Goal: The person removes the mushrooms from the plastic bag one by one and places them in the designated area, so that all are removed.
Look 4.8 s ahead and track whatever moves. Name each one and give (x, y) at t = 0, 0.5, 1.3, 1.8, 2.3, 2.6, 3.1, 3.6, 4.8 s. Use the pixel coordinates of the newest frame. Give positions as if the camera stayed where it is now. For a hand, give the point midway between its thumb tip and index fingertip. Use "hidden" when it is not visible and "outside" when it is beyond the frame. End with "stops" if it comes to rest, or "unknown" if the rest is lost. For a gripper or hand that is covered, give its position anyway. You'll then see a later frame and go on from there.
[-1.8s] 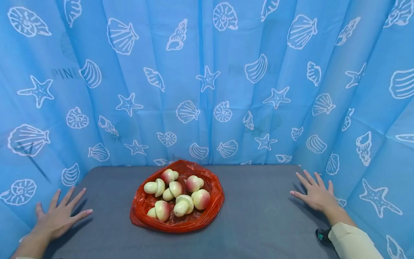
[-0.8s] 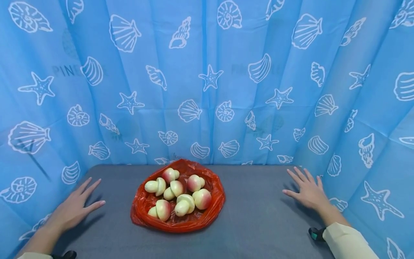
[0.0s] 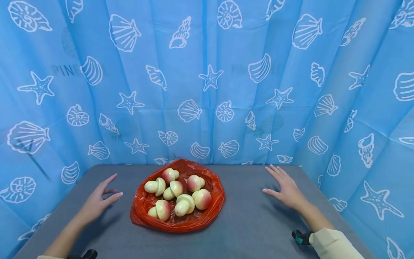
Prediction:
left hand: (123, 183) (136, 187) (148, 192) (149, 196) stops
right hand: (269, 179) (257, 178) (241, 179) (224, 180) (210, 178) (201, 175) (191, 176) (192, 181) (199, 176)

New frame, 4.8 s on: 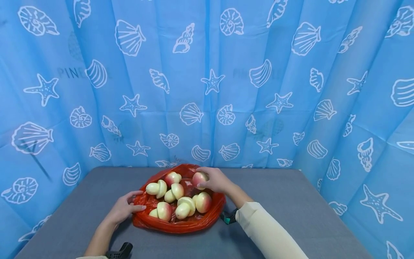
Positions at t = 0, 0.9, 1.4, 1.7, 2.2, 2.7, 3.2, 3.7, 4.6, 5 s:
cream toy mushroom with red cap: (201, 180) (220, 175) (229, 174) stops
right hand: (200, 178) (222, 174) (231, 172) (233, 172) (231, 172) (230, 171) (230, 171) (230, 170) (208, 191) (200, 200)

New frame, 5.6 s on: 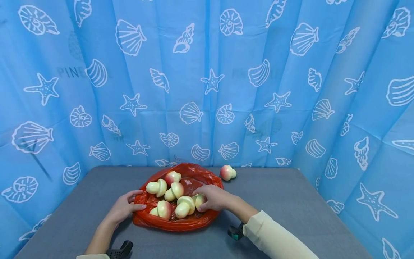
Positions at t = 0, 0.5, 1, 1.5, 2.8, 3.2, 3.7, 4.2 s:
cream toy mushroom with red cap: (201, 201) (204, 194) (215, 179) (229, 180) (233, 187) stops
right hand: (199, 203) (204, 196) (216, 180) (229, 182) (233, 188) (234, 186) (233, 177) (223, 172)

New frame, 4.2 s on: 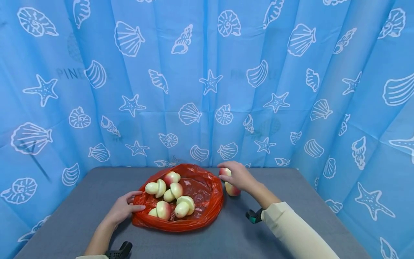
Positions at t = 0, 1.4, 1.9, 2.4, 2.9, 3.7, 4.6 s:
cream toy mushroom with red cap: (184, 206) (184, 206) (184, 206) (184, 206) (184, 206) (183, 207) (199, 184)
right hand: (221, 172) (230, 184) (226, 179) (209, 176) (191, 191) (181, 205) (198, 182)

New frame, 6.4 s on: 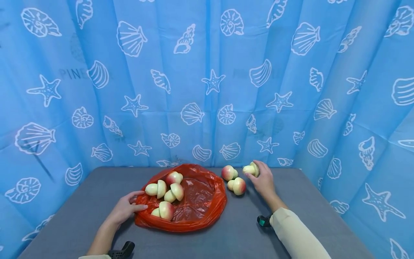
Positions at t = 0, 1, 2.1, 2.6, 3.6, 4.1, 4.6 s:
right hand: (253, 167) (250, 171) (251, 168) (238, 165) (189, 181) (181, 189) (178, 190)

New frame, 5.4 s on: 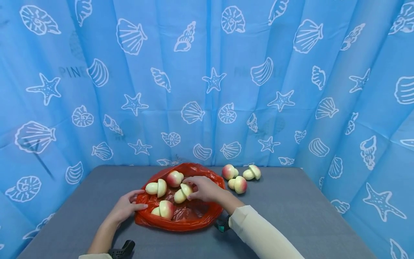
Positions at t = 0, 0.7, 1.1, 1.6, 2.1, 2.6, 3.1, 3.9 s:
cream toy mushroom with red cap: (183, 194) (205, 180) (221, 174) (243, 174) (256, 180) (261, 183) (259, 184) (258, 185)
right hand: (188, 191) (212, 179) (229, 174) (251, 175) (264, 181) (268, 183) (266, 184) (265, 184)

